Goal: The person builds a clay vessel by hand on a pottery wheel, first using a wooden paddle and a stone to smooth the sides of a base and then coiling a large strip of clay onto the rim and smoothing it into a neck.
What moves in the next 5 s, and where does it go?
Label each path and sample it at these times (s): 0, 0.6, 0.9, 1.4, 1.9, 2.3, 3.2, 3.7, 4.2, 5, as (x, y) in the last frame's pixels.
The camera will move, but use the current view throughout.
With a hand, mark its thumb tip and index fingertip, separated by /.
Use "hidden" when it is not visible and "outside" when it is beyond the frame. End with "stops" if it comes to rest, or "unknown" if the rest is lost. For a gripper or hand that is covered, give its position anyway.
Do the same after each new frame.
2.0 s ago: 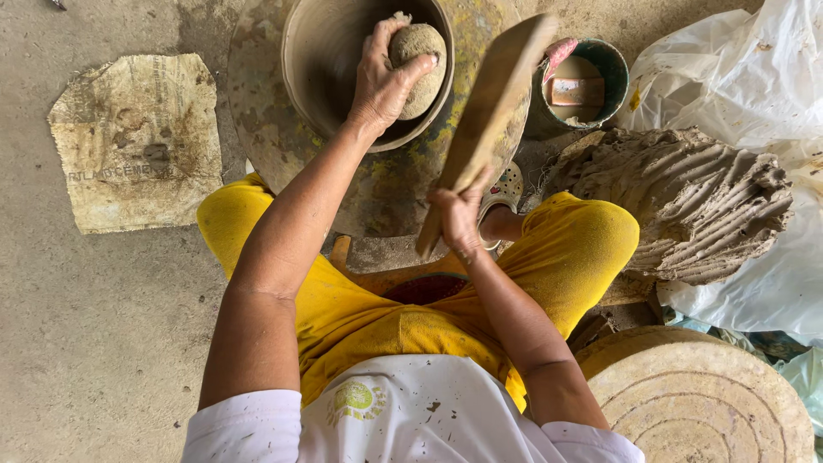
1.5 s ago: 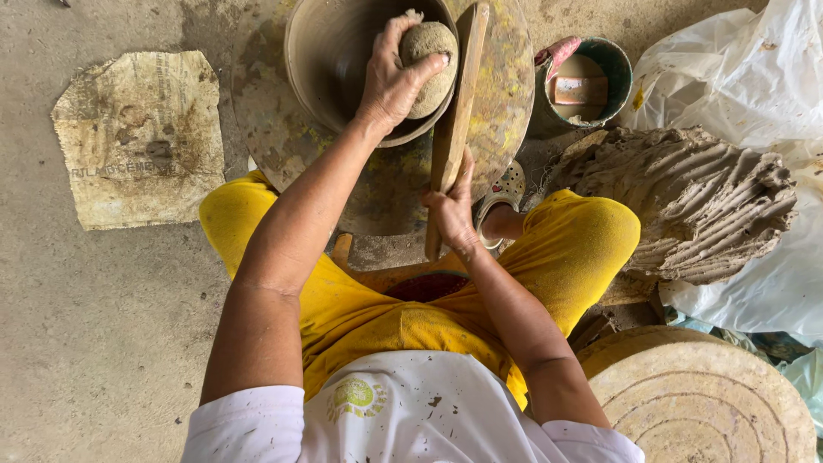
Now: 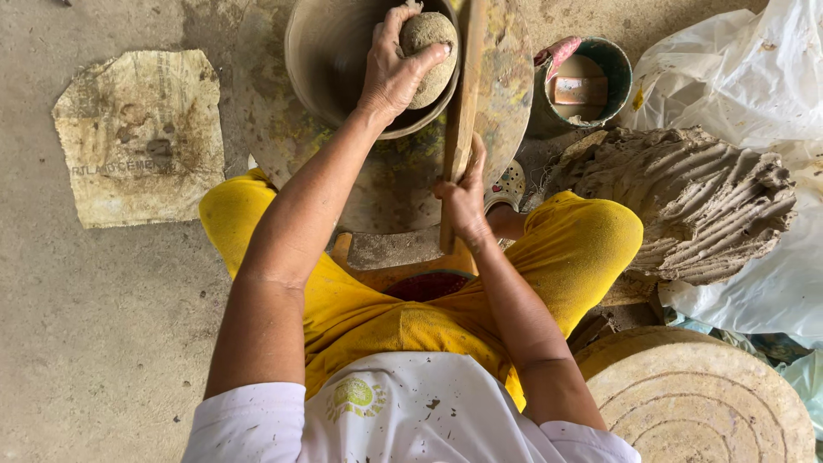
round stone: (430, 54) (435, 56) (428, 42) (165, 129) (259, 279) hidden hidden (338, 267) (338, 267) hidden
wooden paddle: (463, 113) (447, 136) (461, 144) (442, 163) (485, 247) outside (730, 438) hidden hidden hidden
clay pot: (373, 54) (377, 55) (379, 49) (361, 86) stops
paint-stained pottery wheel: (383, 93) (383, 93) (383, 93) (383, 93) (383, 93) (383, 93) (383, 93) (383, 93) (383, 93) (392, 113)
left hand: (442, 54)/(418, 12) (447, 54)/(425, 14) (440, 40)/outside (135, 178)/(108, 122) (244, 270)/(219, 270) (338, 286)/(326, 263) unknown
right hand: (443, 192)/(478, 134) (418, 206)/(462, 155) (415, 205)/(466, 161) (391, 199)/(445, 169) (497, 239)/(509, 216) outside (670, 427)/(729, 457) (796, 394)/outside outside (489, 208)/(511, 150)

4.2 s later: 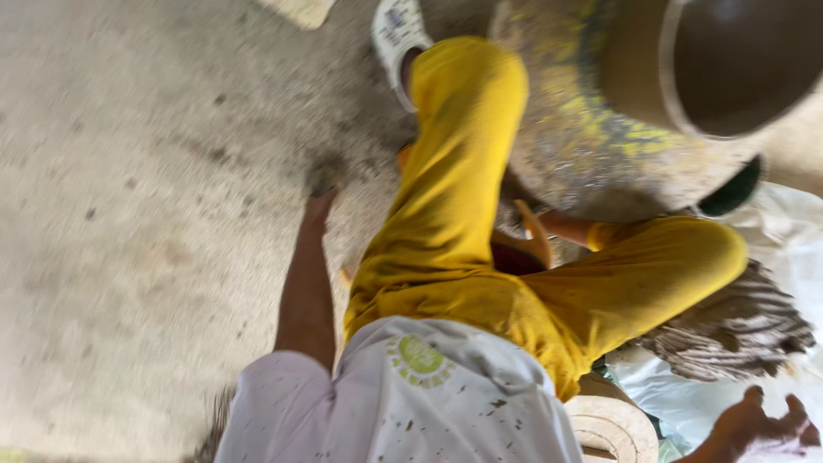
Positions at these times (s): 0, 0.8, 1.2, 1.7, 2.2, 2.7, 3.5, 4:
clay pot: (720, 58) (720, 58) (720, 58) (720, 58) (600, 31) (604, 26) (626, 21) (634, 32)
paint-stained pottery wheel: (630, 96) (521, 54) (581, 64) (635, 41) stops
left hand: (335, 184)/(320, 189) (457, 166)/(441, 94) (496, 76)/(486, 20) (510, 17)/(490, 12) (530, 4)/(535, 6) (540, 1)/(534, 6) (599, 60)/outside outside
right hand: (756, 388)/(792, 391) (570, 183)/(608, 148) (621, 186)/(630, 162) (718, 71)/(714, 56) (667, 64)/(707, 38) (667, 57)/(699, 32) (679, 46)/(710, 20) (675, 64)/(720, 35)

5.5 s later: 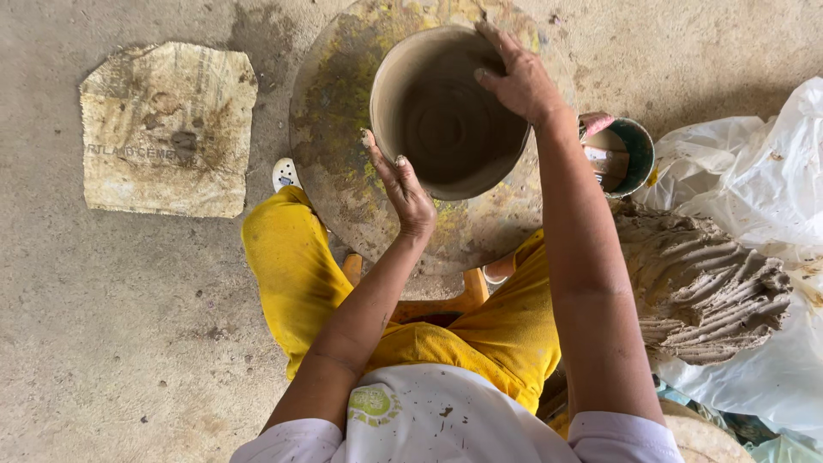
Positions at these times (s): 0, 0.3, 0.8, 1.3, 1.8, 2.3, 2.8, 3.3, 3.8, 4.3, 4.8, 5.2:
clay pot: (450, 112) (463, 98) stops
hand-sized lump of clay: hidden hidden hidden hidden hidden hidden (607, 258) (605, 250) (603, 243) (601, 236) (710, 251) (597, 178)
left hand: (401, 159)/(365, 134) (398, 150)/(342, 122) (471, 182)/(469, 136) (620, 282)/(653, 222) (595, 268)/(651, 218) (583, 224)/(646, 212) (637, 240)/(622, 227) (565, 271)/(606, 211) (573, 239)/(615, 209) (609, 248)/(625, 203) (664, 185)/(677, 191) (588, 133)/(635, 146)
right hand: (478, 73)/(484, 13) (483, 66)/(513, 7) (740, 224)/(748, 219) (741, 194)/(732, 203) (725, 218)/(707, 233) (615, 275)/(598, 297) (676, 303)/(649, 294) (670, 202)/(691, 199) (646, 241)/(657, 237) (593, 334)/(603, 327) (656, 295)/(683, 275) (677, 282)/(686, 268)

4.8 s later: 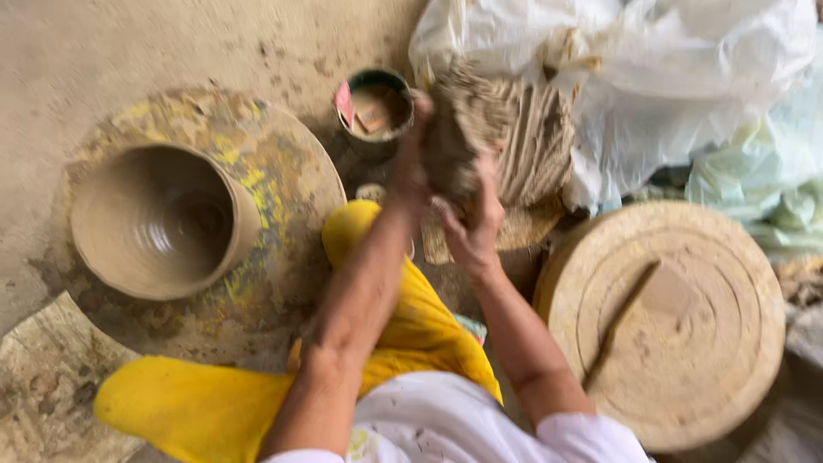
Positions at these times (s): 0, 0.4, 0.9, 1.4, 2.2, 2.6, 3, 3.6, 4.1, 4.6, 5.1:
hand-sized lump of clay: (459, 139) (351, 159) (350, 153) (364, 161) (396, 158) (399, 164) (411, 174) (371, 196) (359, 183) (325, 195) (267, 293)
left hand: (377, 128)/(417, 113) (305, 141)/(350, 116) (306, 138)/(345, 113) (320, 138)/(360, 118) (349, 134)/(403, 122) (356, 138)/(403, 125) (352, 144)/(409, 124) (308, 172)/(365, 148) (298, 161)/(354, 133) (251, 181)/(316, 130) (174, 346)/(128, 225)
right hand: (448, 207)/(452, 174) (524, 158)/(518, 143) (524, 152)/(516, 145) (544, 240)/(534, 242) (463, 123)/(466, 103) (463, 165)/(468, 175) (528, 209)/(524, 190) (463, 156)/(485, 126) (483, 179)/(494, 161) (441, 226)/(440, 177) (306, 342)/(282, 217)

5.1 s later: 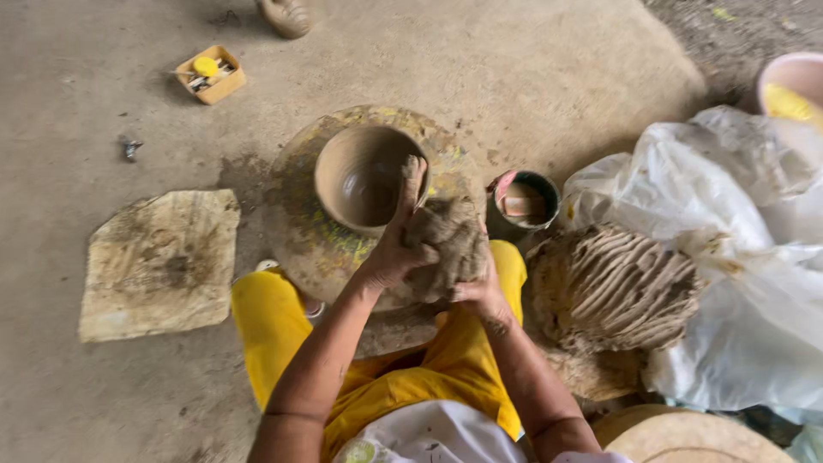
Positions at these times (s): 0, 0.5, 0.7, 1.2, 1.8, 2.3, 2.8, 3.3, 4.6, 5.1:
hand-sized lump of clay: (449, 244) (390, 290) (373, 270) (394, 288) (386, 272) (369, 288) (382, 273) (394, 251) (383, 246) (370, 228)
left hand: (403, 231)/(402, 161) (386, 278)/(361, 248) (389, 310)/(347, 243) (367, 271)/(355, 224) (377, 268)/(365, 232) (367, 274)/(358, 252) (403, 302)/(370, 243) (410, 306)/(371, 212) (406, 292)/(383, 232) (397, 279)/(375, 230)
right hand: (456, 287)/(470, 212) (379, 320)/(403, 257) (381, 292)/(406, 243) (432, 323)/(403, 254) (395, 314)/(420, 251) (415, 346)/(419, 245) (376, 333)/(409, 254) (406, 328)/(429, 241) (404, 341)/(415, 236) (397, 328)/(415, 237)

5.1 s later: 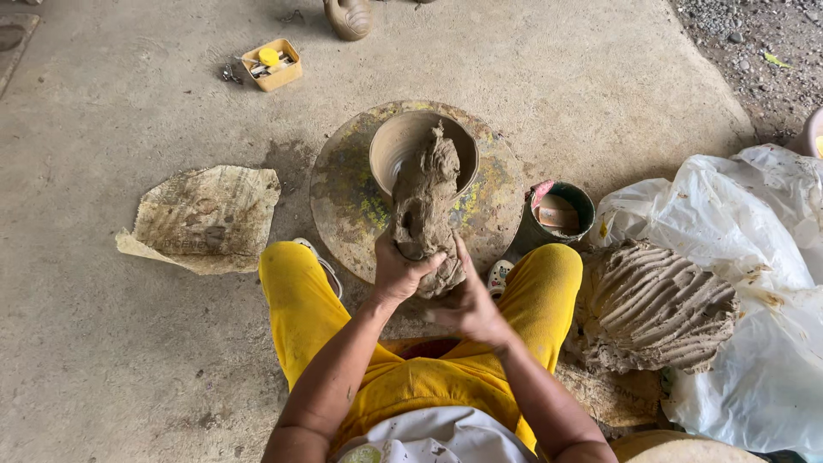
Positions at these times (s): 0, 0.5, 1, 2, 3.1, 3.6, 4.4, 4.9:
hand-sized lump of clay: (427, 210) (451, 165) (459, 195) (476, 243) (506, 212) (500, 206) (483, 206) (471, 225)
left hand: (445, 258)/(429, 215) (481, 256)/(434, 174) (471, 260)/(447, 189) (462, 315)/(454, 268) (476, 320)/(466, 242) (464, 307)/(450, 221) (441, 308)/(465, 263) (456, 302)/(440, 213)
right hand: (428, 312)/(460, 231) (440, 249)/(489, 194) (435, 284)/(460, 214) (580, 246)/(522, 159) (484, 226)/(516, 173) (470, 215)/(505, 167) (482, 248)/(481, 172) (449, 248)/(478, 174)

